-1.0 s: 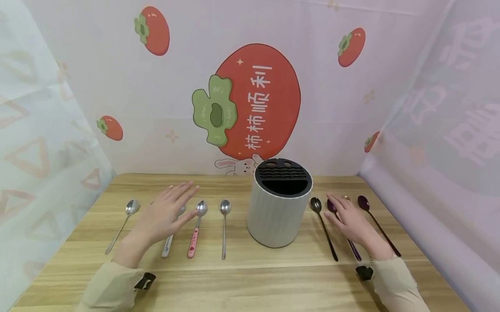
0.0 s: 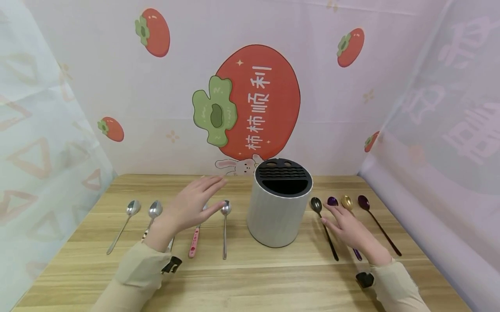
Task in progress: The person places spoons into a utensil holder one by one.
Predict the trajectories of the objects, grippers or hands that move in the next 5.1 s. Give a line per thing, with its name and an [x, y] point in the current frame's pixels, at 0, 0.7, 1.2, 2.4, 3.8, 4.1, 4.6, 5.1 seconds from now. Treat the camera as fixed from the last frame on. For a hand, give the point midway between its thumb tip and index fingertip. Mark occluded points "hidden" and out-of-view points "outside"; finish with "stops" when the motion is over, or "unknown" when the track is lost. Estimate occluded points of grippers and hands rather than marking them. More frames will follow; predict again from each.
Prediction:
left hand: [224, 194] [242, 185] [251, 183] [267, 185] stops

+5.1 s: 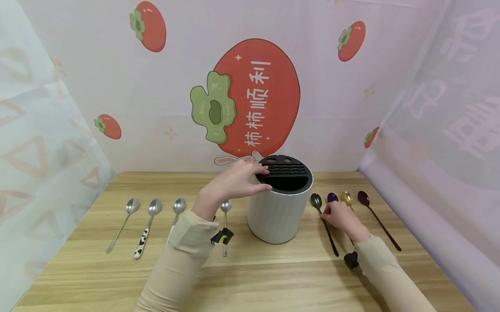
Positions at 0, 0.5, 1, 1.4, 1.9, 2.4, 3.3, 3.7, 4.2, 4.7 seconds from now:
black long-handled spoon: [326, 225] [326, 225] [326, 225] [327, 225] [327, 226] [328, 221] [331, 213] [331, 207] [330, 198] [329, 189]
right hand: [324, 218] [325, 218] [323, 219] [325, 220] [326, 222] [329, 219] [332, 208] [332, 202] [331, 192] [331, 184]

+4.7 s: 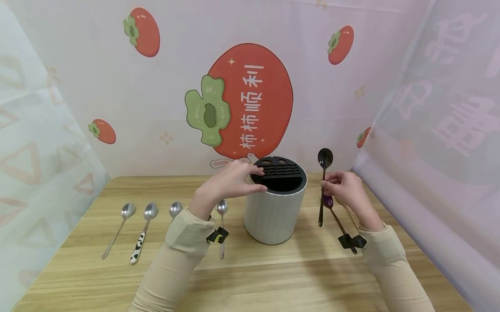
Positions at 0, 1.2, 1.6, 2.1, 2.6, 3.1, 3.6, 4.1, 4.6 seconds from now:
black long-handled spoon: [323, 188] [323, 165] [324, 158] [324, 148] [321, 141] [315, 137] [310, 139] [308, 143] [308, 146]
right hand: [325, 184] [325, 162] [326, 155] [325, 145] [322, 139] [315, 135] [310, 139] [309, 143] [309, 146]

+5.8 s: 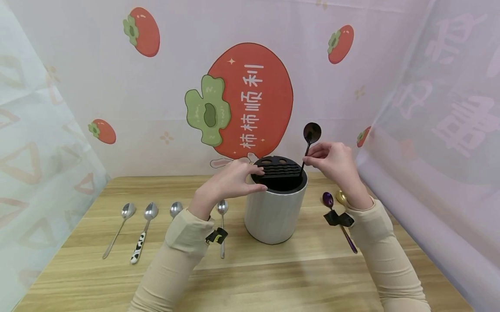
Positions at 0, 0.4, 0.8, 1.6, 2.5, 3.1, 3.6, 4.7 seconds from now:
black long-handled spoon: [305, 156] [305, 158] [305, 160] [272, 182] stops
right hand: [308, 159] [306, 162] [306, 165] [310, 170] [324, 176] [329, 186] [332, 195] [340, 212]

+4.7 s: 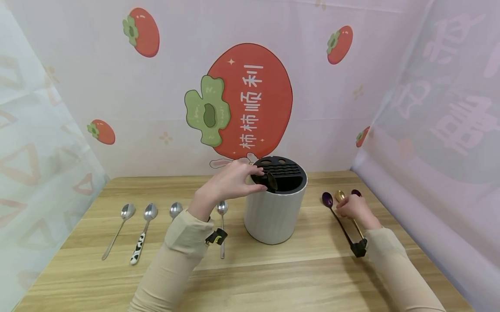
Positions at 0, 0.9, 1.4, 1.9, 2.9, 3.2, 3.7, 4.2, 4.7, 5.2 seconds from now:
purple long-handled spoon: [339, 222] [339, 221] [338, 221] [337, 222] [336, 222] [336, 219] [337, 215] [335, 209] [333, 205] [331, 199]
right hand: [340, 212] [337, 217] [337, 219] [336, 219] [333, 219] [333, 217] [337, 212] [333, 207] [331, 200] [329, 194]

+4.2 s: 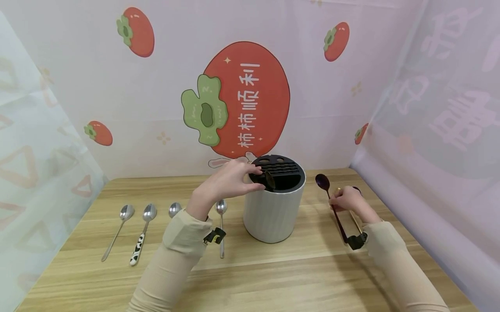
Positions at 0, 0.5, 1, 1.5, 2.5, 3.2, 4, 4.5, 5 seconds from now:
purple long-handled spoon: [334, 207] [331, 203] [329, 197] [325, 189] [321, 172] [322, 159] [315, 146] [312, 140] [312, 136]
right hand: [332, 205] [329, 198] [328, 192] [325, 183] [322, 167] [322, 155] [314, 144] [311, 137] [311, 133]

